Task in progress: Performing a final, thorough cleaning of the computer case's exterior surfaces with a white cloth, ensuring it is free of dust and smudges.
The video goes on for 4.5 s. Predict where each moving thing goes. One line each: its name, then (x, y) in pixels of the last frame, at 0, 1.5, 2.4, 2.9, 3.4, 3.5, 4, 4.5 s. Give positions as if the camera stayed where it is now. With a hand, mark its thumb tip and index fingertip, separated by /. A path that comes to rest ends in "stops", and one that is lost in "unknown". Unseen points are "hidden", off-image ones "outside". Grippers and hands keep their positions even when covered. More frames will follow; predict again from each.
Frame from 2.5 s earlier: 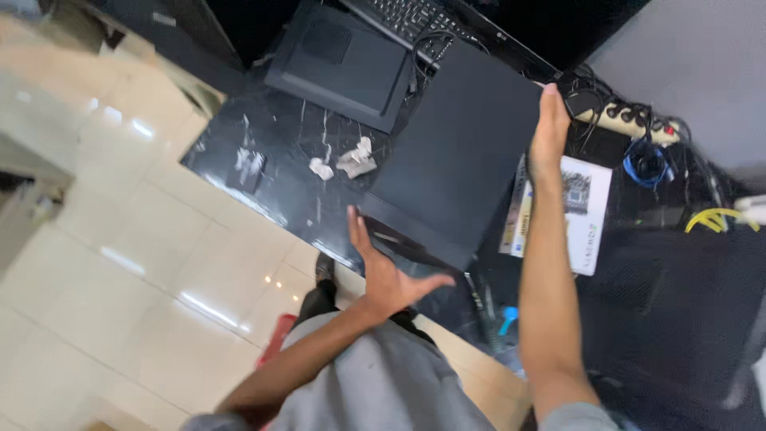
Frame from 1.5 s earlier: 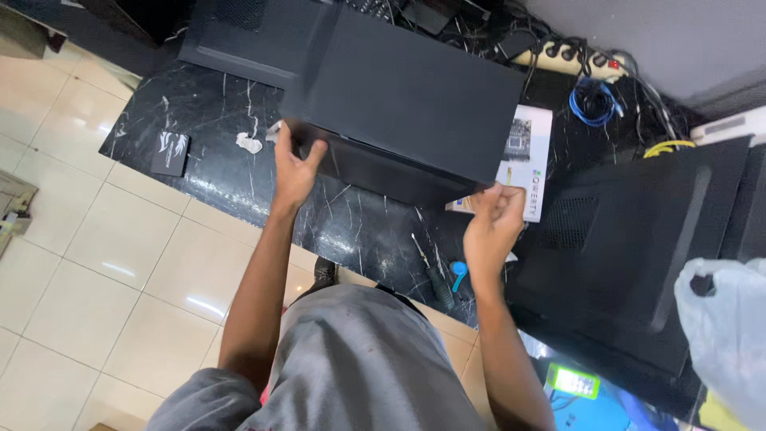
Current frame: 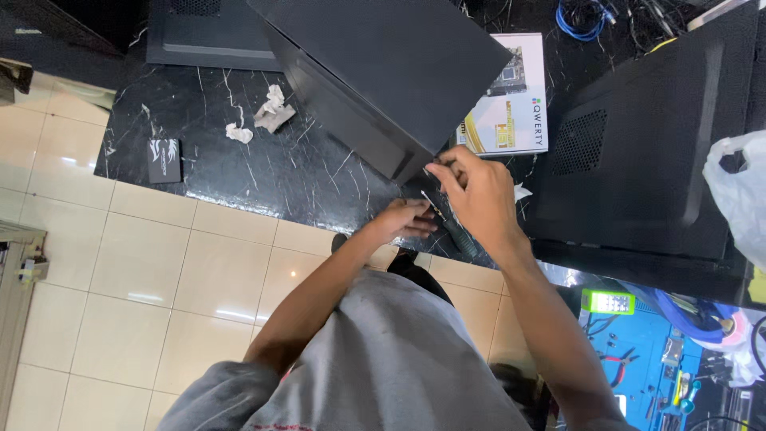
left hand: (430, 208)/(428, 209) (420, 177)/(421, 178) (394, 193)/(394, 196) (386, 202)/(386, 207) (412, 172)/(411, 176) (413, 169)/(412, 173) (413, 179)/(410, 184) (412, 184)/(412, 186)
right hand: (433, 168)/(437, 175) (440, 168)/(444, 169) (443, 165)/(453, 152) (441, 170)/(452, 168) (440, 174)/(449, 172) (441, 168)/(448, 163) (457, 169)/(460, 170) (465, 192)/(470, 182)

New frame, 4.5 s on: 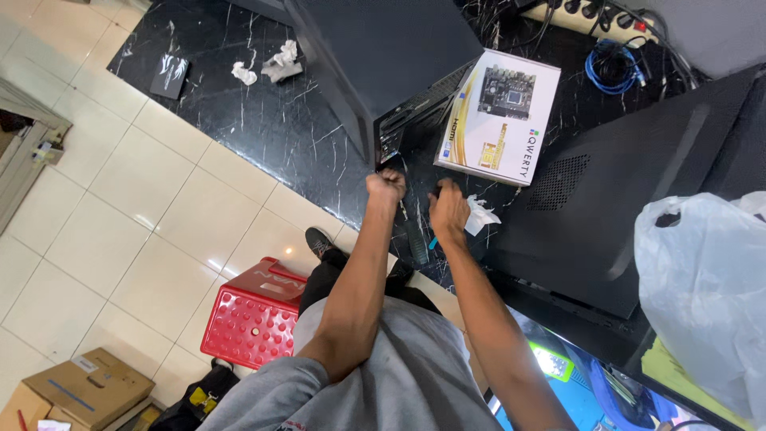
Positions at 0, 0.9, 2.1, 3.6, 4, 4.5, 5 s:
black computer case: (381, 55) (381, 55) (381, 55) (355, 15) (344, 47) (342, 56) (309, 72)
left hand: (383, 173)/(381, 174) (380, 173)/(382, 173) (346, 181)/(348, 194) (291, 30)/(289, 66) (257, 14)/(265, 54) outside/(269, 14) (249, 35)/(246, 33)
right hand: (431, 197)/(440, 188) (411, 161)/(408, 163) (411, 97)/(489, 51) (408, 43)/(434, 46) (445, 76)/(445, 94) (430, 88)/(454, 116) (404, 95)/(398, 112)

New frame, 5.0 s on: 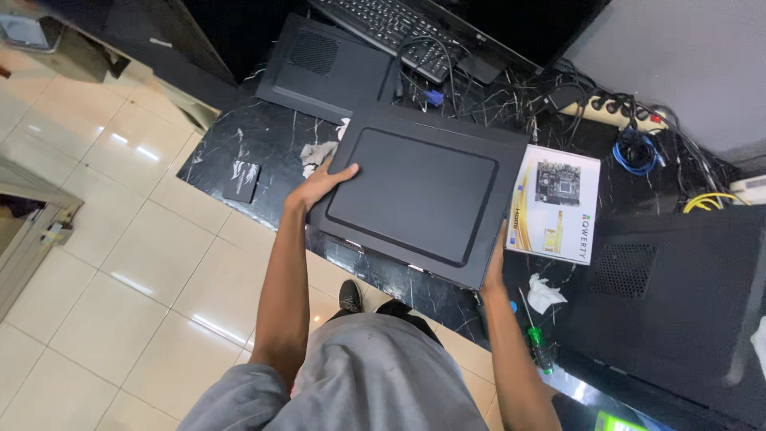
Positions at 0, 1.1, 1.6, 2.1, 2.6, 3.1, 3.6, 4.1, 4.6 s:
black computer case: (415, 195) (413, 208) (419, 213) (416, 211) (413, 205) (409, 208) (419, 205) (425, 201) (424, 194)
left hand: (371, 173)/(346, 157) (376, 189)/(344, 163) (381, 192)/(343, 153) (422, 296)/(437, 240) (421, 291)/(431, 251) (407, 299)/(427, 257) (438, 178)/(430, 149) (450, 170)/(438, 134) (451, 170)/(436, 135)
right hand: (508, 215)/(482, 216) (471, 251)/(475, 232) (499, 238)/(501, 224) (440, 186)/(452, 170) (431, 188)/(445, 175) (428, 192)/(443, 181) (453, 173)/(469, 163) (450, 168)/(480, 154) (451, 169)/(477, 157)

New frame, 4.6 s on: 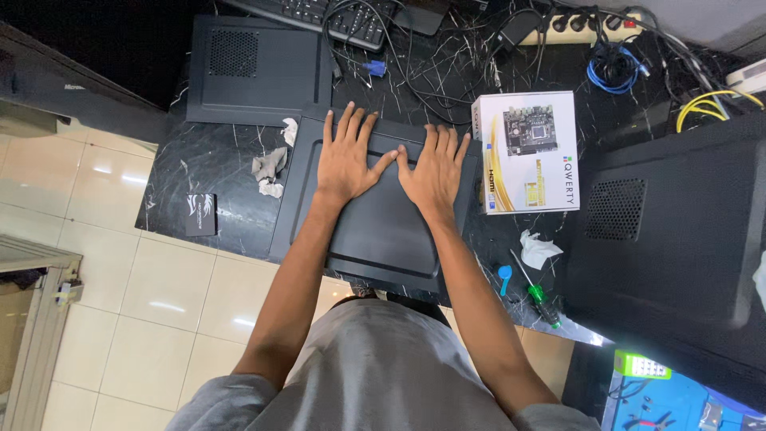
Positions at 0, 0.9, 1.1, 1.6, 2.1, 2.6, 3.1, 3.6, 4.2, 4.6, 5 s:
black computer case: (372, 198) (375, 202) (380, 208) (378, 203) (377, 198) (377, 200) (374, 200) (383, 199) (389, 208) (395, 214) (380, 206)
left hand: (400, 157)/(377, 121) (404, 154)/(378, 120) (393, 157)/(367, 125) (346, 174)/(308, 155) (346, 178)/(309, 158) (347, 184)/(308, 163) (440, 265)/(443, 235) (446, 269)/(462, 248) (452, 265)/(460, 249) (445, 310)/(446, 239) (417, 295)/(409, 247)
right hand: (404, 153)/(428, 132) (405, 143)/(428, 134) (440, 159)/(461, 140) (469, 173)/(474, 170) (458, 212)/(473, 200) (444, 263)/(462, 236) (435, 283)/(447, 261) (436, 289)/(442, 265) (435, 271)/(440, 256) (456, 245)/(473, 211) (394, 175)/(410, 149)

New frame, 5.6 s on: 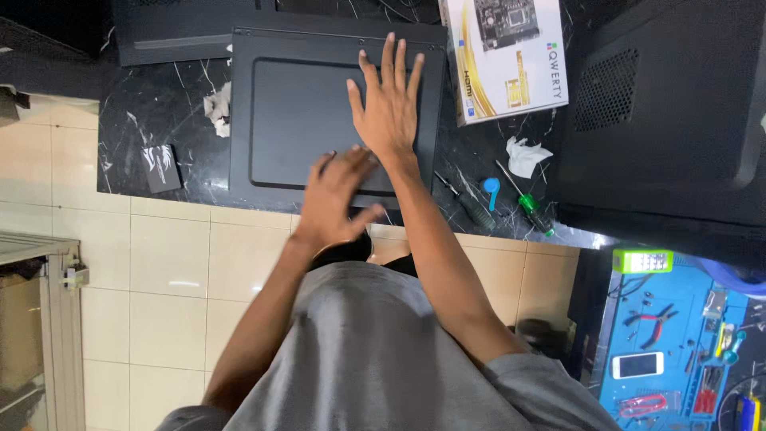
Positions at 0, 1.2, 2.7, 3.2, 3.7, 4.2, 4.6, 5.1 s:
black computer case: (335, 117) (336, 113) (334, 101) (333, 105) (336, 102) (337, 112) (336, 109) (335, 101)
left hand: (384, 210)/(373, 161) (344, 43)/(326, 17) (338, 27)/(324, 15) (348, 28)/outside (327, 17)/(330, 19) (330, 33)/(329, 11) (332, 29)/(331, 17) (330, 17)/(328, 20)
right hand: (349, 85)/(361, 56) (363, 29)/(387, 18) (368, 17)/(383, 23) (358, 23)/(371, 15) (363, 9)/(375, 26) (344, 33)/(372, 22) (343, 25)/(374, 27) (348, 12)/(375, 25)

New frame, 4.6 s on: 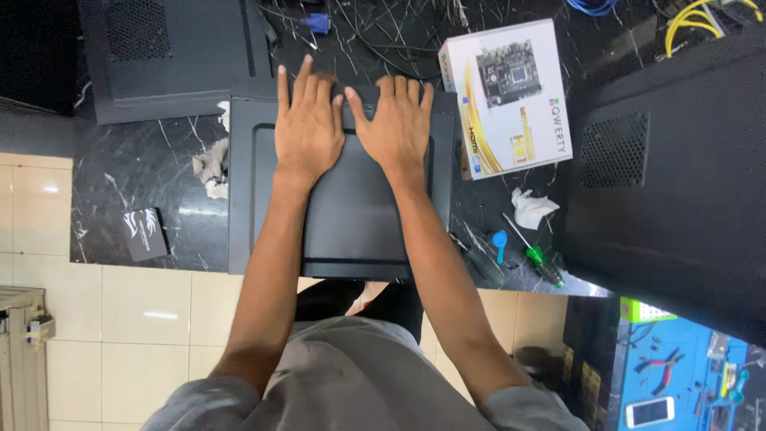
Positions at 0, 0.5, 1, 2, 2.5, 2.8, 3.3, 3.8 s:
left hand: (338, 102)/(336, 88) (336, 90)/(333, 90) (352, 93)/(333, 91) (367, 117)/(346, 92) (367, 115)/(345, 91) (368, 108)/(342, 91) (343, 84)/(337, 95) (342, 83)/(337, 98)
right hand: (350, 96)/(380, 95) (355, 83)/(381, 93) (365, 79)/(382, 95) (390, 74)/(406, 101) (368, 71)/(393, 97) (365, 74)/(392, 97) (348, 80)/(373, 93) (357, 76)/(377, 96)

